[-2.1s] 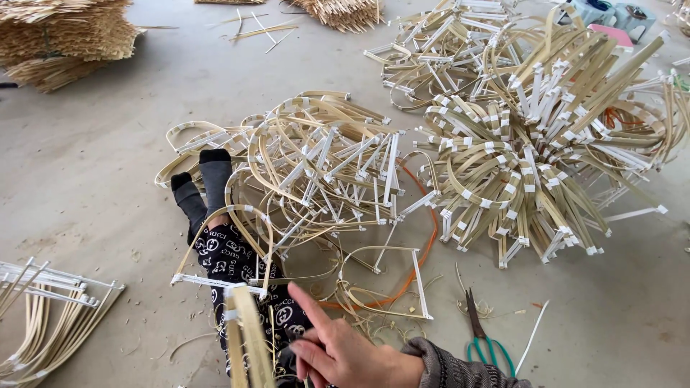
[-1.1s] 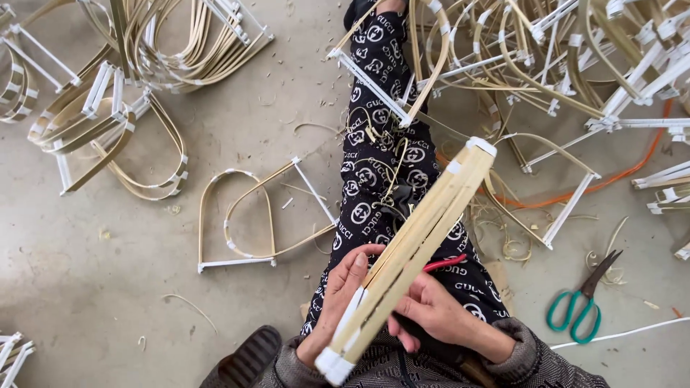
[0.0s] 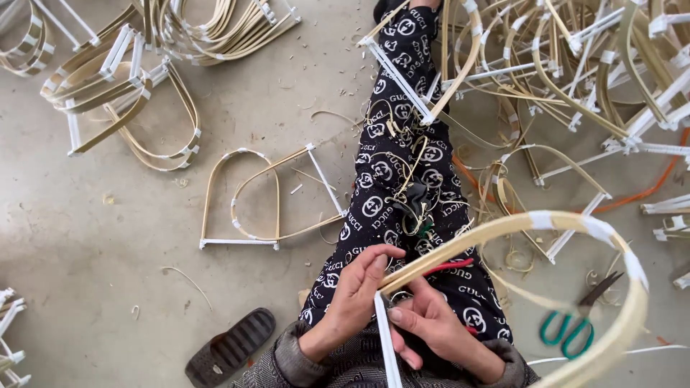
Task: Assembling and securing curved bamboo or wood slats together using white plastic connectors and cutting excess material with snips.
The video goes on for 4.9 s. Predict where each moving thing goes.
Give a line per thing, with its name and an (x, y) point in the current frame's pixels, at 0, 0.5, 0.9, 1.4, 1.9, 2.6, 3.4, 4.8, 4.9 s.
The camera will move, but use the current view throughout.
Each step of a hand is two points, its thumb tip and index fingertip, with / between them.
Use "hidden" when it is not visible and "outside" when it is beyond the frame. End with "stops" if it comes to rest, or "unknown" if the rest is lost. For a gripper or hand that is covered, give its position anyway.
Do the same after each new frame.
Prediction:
U-shaped bamboo frame with white crossbar: (507, 307) (466, 312) (503, 300) (447, 320) (413, 327) (411, 335) (378, 328) (317, 285) (296, 254)
dark-bladed knife with wooden handle: (431, 356) (452, 319) (413, 351) (434, 333) (420, 337) (406, 344) (410, 321) (405, 279) (406, 263)
left hand: (381, 258)/(400, 256) (357, 284)/(376, 290) (370, 275)/(390, 278) (338, 308)/(355, 316) (367, 300)/(387, 303) (345, 335)/(357, 342) (351, 312)/(368, 301) (369, 281)/(383, 278) (367, 269)/(384, 259)
right hand: (395, 312)/(383, 278) (431, 284)/(425, 279) (392, 316)/(382, 279) (420, 296)/(411, 279) (402, 310)/(393, 291) (395, 322)/(389, 311) (389, 297)/(386, 285) (393, 277)/(388, 252) (394, 263)/(389, 238)

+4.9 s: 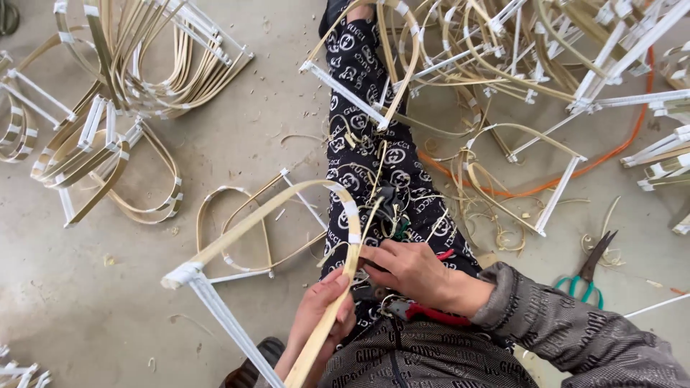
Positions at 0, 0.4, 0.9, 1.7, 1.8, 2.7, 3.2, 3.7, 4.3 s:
U-shaped bamboo frame with white crossbar: (275, 280) (249, 248) (233, 280) (410, 279) (361, 250) (366, 306) (380, 296) (368, 322) (340, 329)
dark-bladed knife with wooden handle: (377, 267) (378, 247) (425, 328) (440, 283) (451, 320) (413, 352) (400, 343) (396, 342) (437, 324)
left hand: (344, 281)/(360, 268) (332, 260)/(348, 237) (253, 243)/(252, 236) (336, 286)/(351, 272) (335, 283)/(350, 269) (337, 317)/(347, 315) (341, 306)/(352, 307) (321, 352)/(330, 349) (318, 373)/(331, 354)
right hand: (368, 270)/(357, 247) (356, 243)/(354, 220) (369, 275)/(357, 248) (408, 235)/(388, 242) (402, 255)/(397, 275) (367, 324)/(355, 307) (363, 319)/(353, 296) (360, 327)/(354, 312) (401, 272)/(389, 261)

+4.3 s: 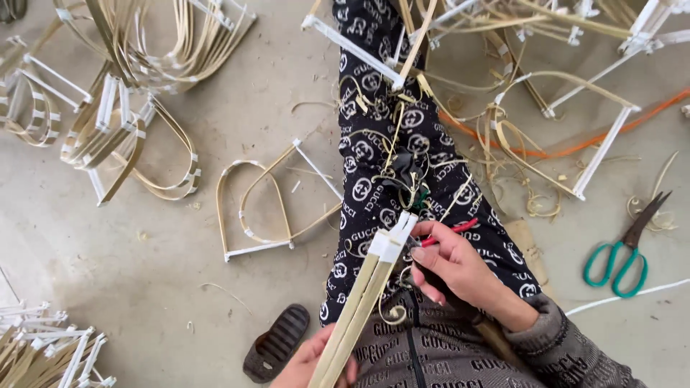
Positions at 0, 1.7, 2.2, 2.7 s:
U-shaped bamboo frame with white crossbar: (361, 307) (353, 319) (322, 340) (337, 308)
left hand: (341, 350)/(353, 331) (327, 361)/(341, 359) (324, 358)/(332, 341) (324, 362)/(334, 348)

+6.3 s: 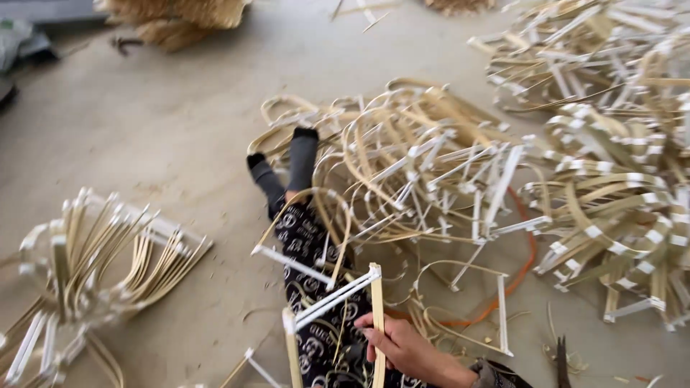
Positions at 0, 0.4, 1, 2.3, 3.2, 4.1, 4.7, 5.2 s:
U-shaped bamboo frame with white crossbar: (334, 339) (323, 360) hidden hidden hidden hidden hidden hidden
U-shaped bamboo frame with white crossbar: (243, 375) (243, 375) (243, 375) outside outside outside outside outside
red-handled snips: hidden hidden outside outside outside (357, 379) outside outside
right hand: (368, 333)/(357, 328) (368, 347)/(357, 343) (350, 349)/(336, 336) outside outside outside/(338, 383) outside outside

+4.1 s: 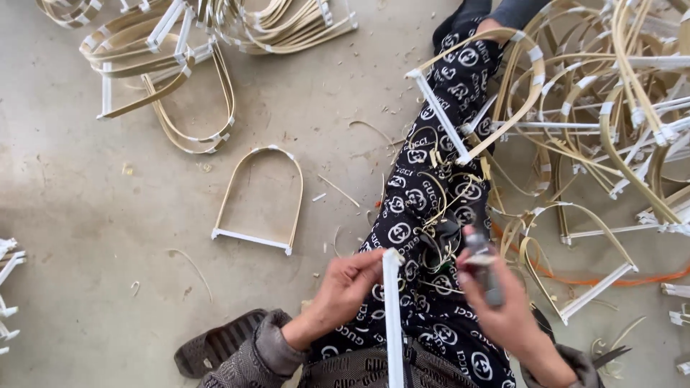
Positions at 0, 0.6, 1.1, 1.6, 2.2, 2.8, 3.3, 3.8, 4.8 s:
U-shaped bamboo frame with white crossbar: (392, 329) (409, 304) (377, 323) (381, 325) (379, 326) (377, 335) (353, 264) (383, 237) (433, 269)
red-handled snips: (481, 267) (448, 251) (449, 261) (458, 284) (455, 295) (443, 296) (430, 309) (443, 309) (443, 309)
left hand: (383, 268)/(397, 256) (364, 344)/(391, 303) (405, 276)/(422, 259) (402, 272)/(416, 267) (401, 272)/(416, 259) (399, 280)/(413, 271) (318, 199)/(330, 187) (308, 203)/(308, 172) (412, 339)/(431, 302)
right hand: (456, 285)/(456, 255) (420, 264)/(414, 236) (428, 287)/(424, 259) (476, 292)/(481, 244) (455, 313)/(452, 255) (434, 305)/(435, 271) (418, 342)/(428, 269) (439, 317)/(438, 275) (417, 300)/(405, 284)

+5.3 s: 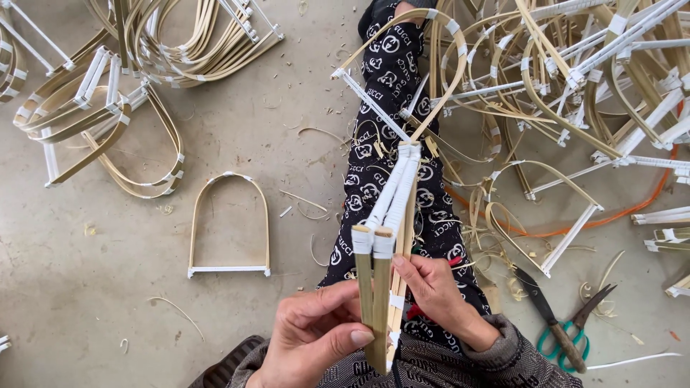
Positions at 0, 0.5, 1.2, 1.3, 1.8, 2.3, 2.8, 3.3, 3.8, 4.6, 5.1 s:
U-shaped bamboo frame with white crossbar: (388, 259) (399, 254) (380, 281) (360, 283) (387, 293) (296, 181) (398, 239) (415, 249) (396, 247) (397, 245) (430, 275)
dark-bladed knife with wooden handle: (550, 318) (550, 318) (550, 318) (550, 318) (550, 318) (550, 318) (550, 318) (550, 318) (542, 307) (454, 343) (436, 358)
left hand: (364, 335)/(373, 286) (320, 242)/(321, 207) (358, 253)/(365, 222) (361, 257)/(373, 230) (366, 270)/(382, 248) (285, 231)/(275, 207) (338, 257)/(375, 274) (374, 274)/(392, 268) (356, 263)/(372, 251) (351, 258)/(373, 252) (361, 265)/(381, 266)
right hand: (399, 262)/(389, 272) (472, 236)/(444, 214) (455, 248)/(425, 230) (434, 222)/(412, 208) (406, 221)/(397, 216) (378, 284)/(368, 243) (477, 225)/(464, 230) (512, 250)/(505, 231) (525, 295)/(537, 283) (431, 301)/(412, 314) (387, 320)/(373, 286)

